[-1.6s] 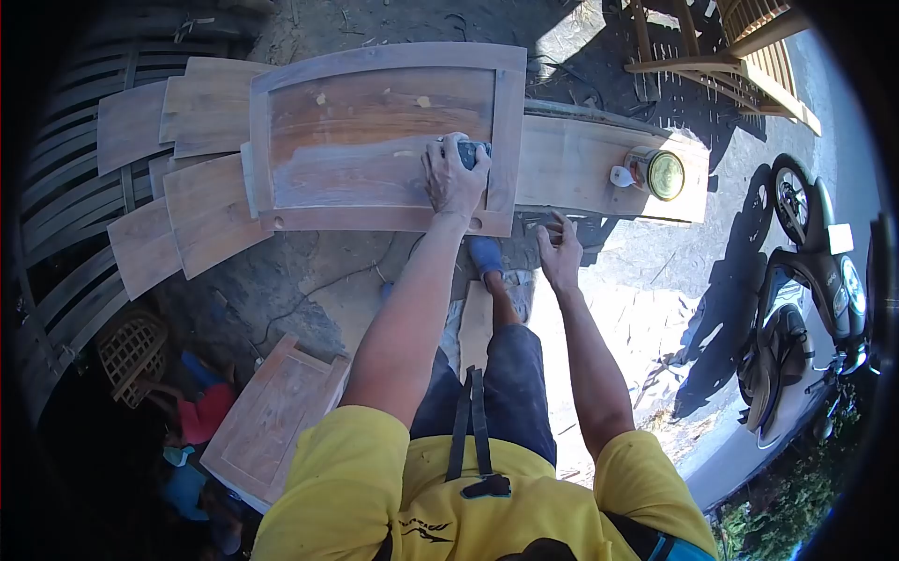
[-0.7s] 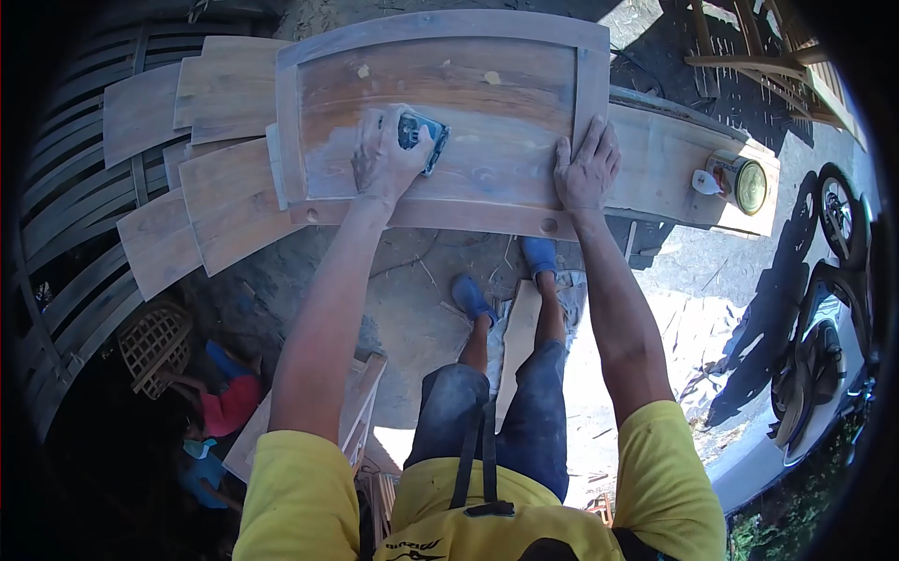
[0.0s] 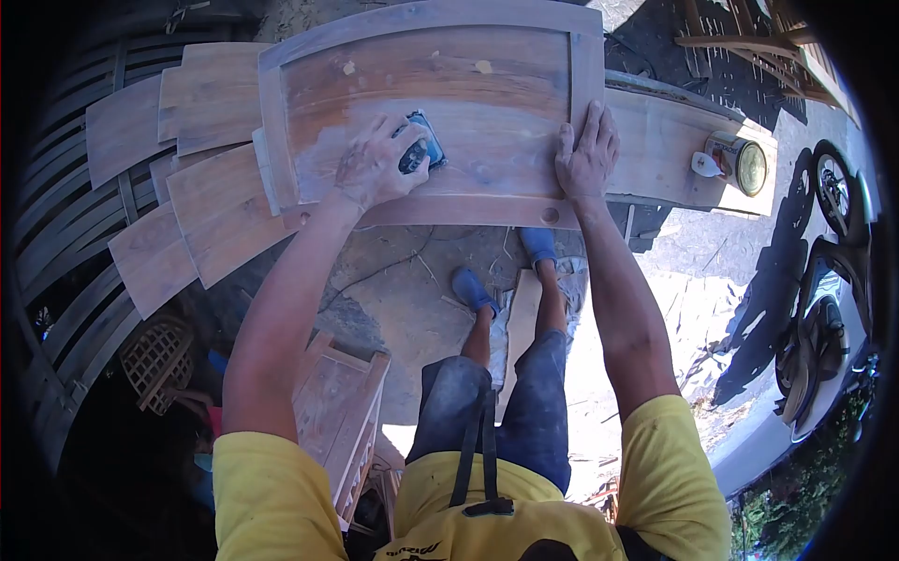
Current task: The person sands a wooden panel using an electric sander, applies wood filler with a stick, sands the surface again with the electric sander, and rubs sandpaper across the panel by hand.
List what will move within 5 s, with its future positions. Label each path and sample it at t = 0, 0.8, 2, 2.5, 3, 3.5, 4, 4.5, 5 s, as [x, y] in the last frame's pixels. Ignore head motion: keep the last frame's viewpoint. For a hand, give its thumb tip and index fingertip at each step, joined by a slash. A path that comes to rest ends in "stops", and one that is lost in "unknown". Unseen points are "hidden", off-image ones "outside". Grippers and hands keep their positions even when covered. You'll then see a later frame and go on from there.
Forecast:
blue electric palm sander: [417, 146] [562, 170] [399, 132] [386, 126] [440, 100] [297, 140] [345, 105] [485, 104] [340, 145]
left hand: [420, 161]/[422, 134] [567, 184]/[578, 152] [410, 130]/[384, 110] [389, 111]/[360, 104] [459, 102]/[426, 84] [292, 121]/[268, 126] [345, 87]/[315, 91] [506, 107]/[474, 85] [340, 128]/[314, 131]
right hand: [566, 127]/[599, 102] [591, 130]/[613, 111] [584, 130]/[605, 109] [577, 128]/[600, 105] stops

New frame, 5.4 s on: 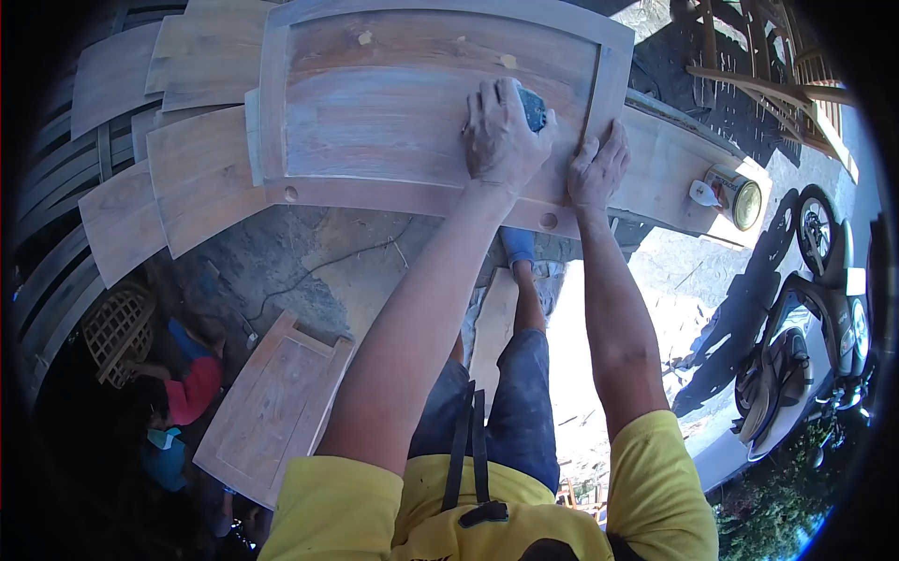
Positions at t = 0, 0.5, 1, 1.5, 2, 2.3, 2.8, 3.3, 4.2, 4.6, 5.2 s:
blue electric palm sander: [524, 111] [431, 81] [349, 116] [312, 123] [299, 133] [304, 130] [299, 123] [313, 124] [367, 138] stops
flat wooden stick: [613, 236] [613, 236] [613, 236] [613, 236] [613, 236] [613, 236] [612, 232] [608, 253] [573, 501] [693, 417] [752, 193]
left hand: [549, 113]/[513, 86] [445, 67]/[404, 48] [352, 96]/[316, 92] [308, 96]/[284, 99] [294, 114]/[269, 110] [300, 114]/[277, 103] [269, 107]/[256, 94] [288, 107]/[264, 91] [573, 558]/[601, 493] [523, 257]/[548, 238] [474, 366]/[458, 331]
right hand: [592, 139]/[617, 120] [591, 139]/[618, 120] [587, 139]/[618, 120] [588, 140]/[623, 123] [684, 263]/[694, 263] [618, 281]/[630, 280] [606, 237]/[615, 237] [608, 254]/[621, 255] [564, 488]/[556, 467] [686, 434]/[681, 428] [732, 184]/[754, 199]

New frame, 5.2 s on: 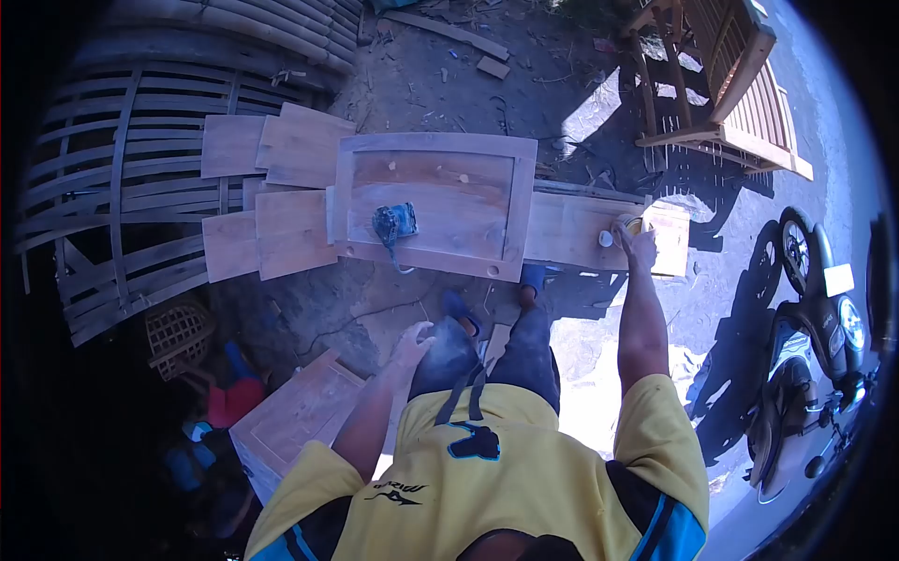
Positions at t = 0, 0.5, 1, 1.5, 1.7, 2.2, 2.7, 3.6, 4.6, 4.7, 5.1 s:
flat wooden stick: [642, 226] [641, 187] [556, 214] [617, 246] [623, 262] [584, 266] [593, 285] [575, 239] [571, 244] [572, 248] [583, 252]
wood filler tin can: [631, 229] [631, 207] [563, 232] [565, 240] stops
round gold tin lid: [639, 229] [637, 210] [565, 234] [573, 236] [575, 241] [571, 197] [552, 185] [549, 262] stops
left hand: [434, 339]/[428, 322] [429, 341]/[424, 328] [496, 275]/[496, 254] [564, 257]/[596, 221] [564, 262]/[591, 227] [583, 212]/[579, 175] [570, 193]/[549, 162] [560, 279]/[547, 227] unknown
right hand: [614, 224]/[652, 231] [616, 218]/[655, 195] [542, 244]/[574, 209] [614, 259]/[602, 252] [623, 271]/[615, 263] [586, 290]/[589, 262] [604, 301]/[604, 286] [585, 250]/[584, 249] [578, 251]/[576, 251] [583, 254]/[580, 253] [595, 259]/[593, 255]

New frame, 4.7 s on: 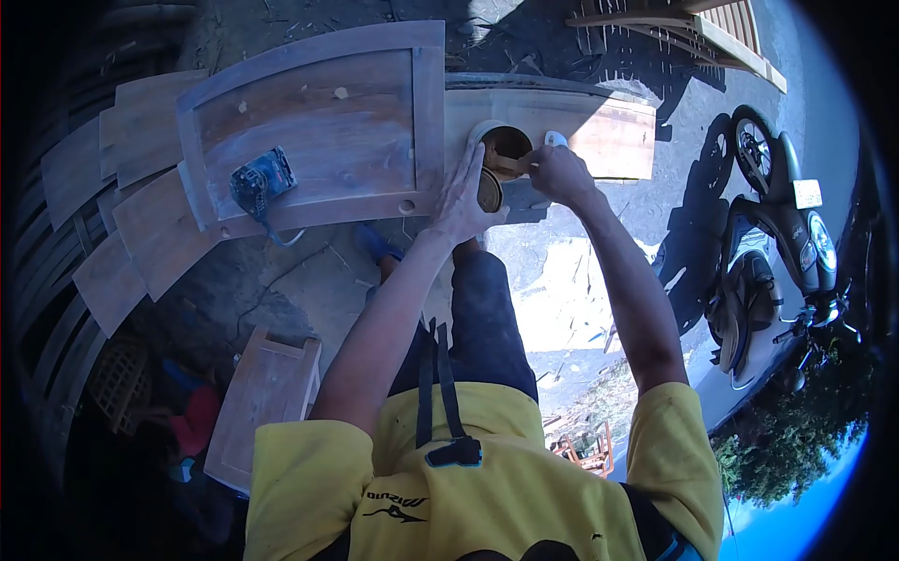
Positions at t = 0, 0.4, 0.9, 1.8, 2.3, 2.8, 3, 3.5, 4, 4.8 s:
blue electric palm sander: [261, 181] [261, 181] [261, 181] [261, 181] [266, 172] [221, 180] [219, 188] stops
flat wooden stick: [517, 164] [533, 168] [518, 167] [584, 174] [408, 184] [309, 171] [301, 166] [311, 160] stops
round gold tin lid: [486, 191] [486, 192] [486, 191] [508, 153] stops
left hand: [505, 210]/[477, 140] [503, 212]/[478, 141] [504, 210]/[477, 139] [528, 176]/[531, 125] [267, 174]/[231, 160] [215, 182]/[180, 175] [257, 189]/[241, 175] [272, 182]/[253, 167] [272, 181]/[254, 165] unknown
right hand: [535, 171]/[529, 169] [553, 176]/[547, 169] [541, 173]/[534, 166] [588, 197]/[582, 177] [421, 201]/[421, 184] [323, 180]/[310, 167] [316, 174]/[303, 164] [327, 170]/[318, 158] [343, 164]/[329, 152] [340, 169]/[318, 155]

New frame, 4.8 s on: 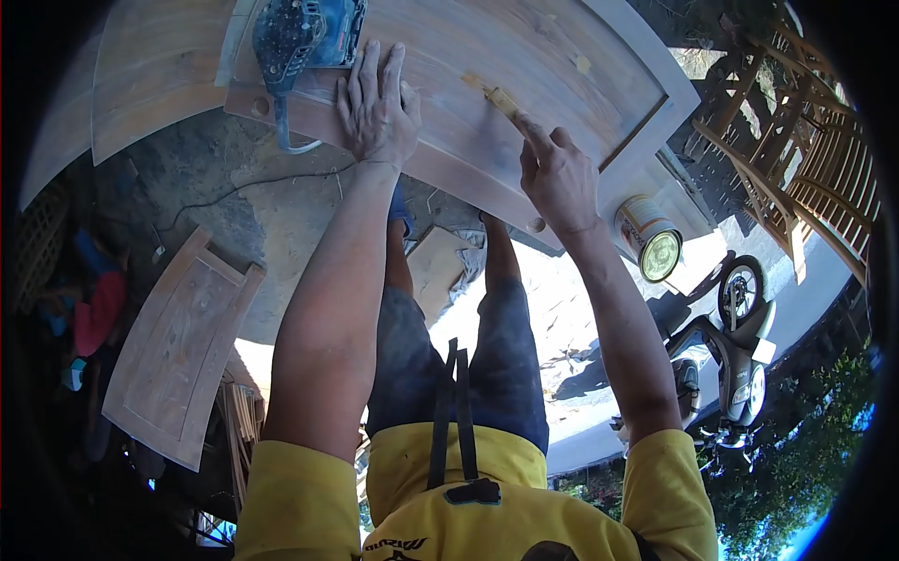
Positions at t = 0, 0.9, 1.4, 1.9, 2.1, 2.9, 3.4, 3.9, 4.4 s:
flat wooden stick: [510, 111] [523, 118] [506, 112] [496, 101] [495, 122] [465, 110] [501, 128] [514, 128] [513, 127]
right hand: [531, 148]/[519, 110] [543, 158]/[535, 122] [523, 150]/[517, 115] [503, 140]/[503, 103] [496, 163]/[501, 125] [449, 134]/[467, 111] [479, 161]/[498, 136] [488, 162]/[516, 134] [487, 166]/[516, 133]

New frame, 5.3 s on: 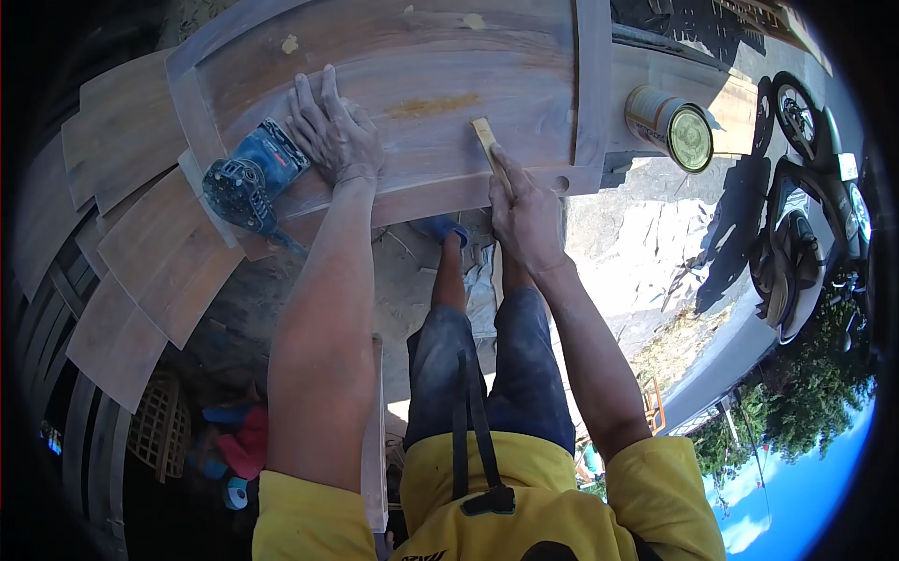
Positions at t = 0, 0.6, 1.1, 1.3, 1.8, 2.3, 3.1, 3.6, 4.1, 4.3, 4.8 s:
flat wooden stick: [493, 153] [450, 133] [436, 129] [430, 139] [405, 138] [400, 135] [402, 136] [400, 146] [393, 137] [391, 134] [414, 131]
left hand: [351, 101]/[331, 64] [349, 101]/[327, 65] [350, 102]/[328, 65] [350, 100]/[326, 65] [327, 120]/[313, 86] [332, 123]/[314, 86] stops
right hand: [495, 184]/[497, 145] [455, 170]/[455, 135] [442, 173]/[441, 134] [440, 172]/[437, 130] [420, 175]/[410, 133] [404, 168]/[409, 133] [412, 165]/[408, 143] [410, 181]/[410, 148] [395, 175]/[401, 136] [394, 173]/[399, 135] [417, 165]/[421, 133]

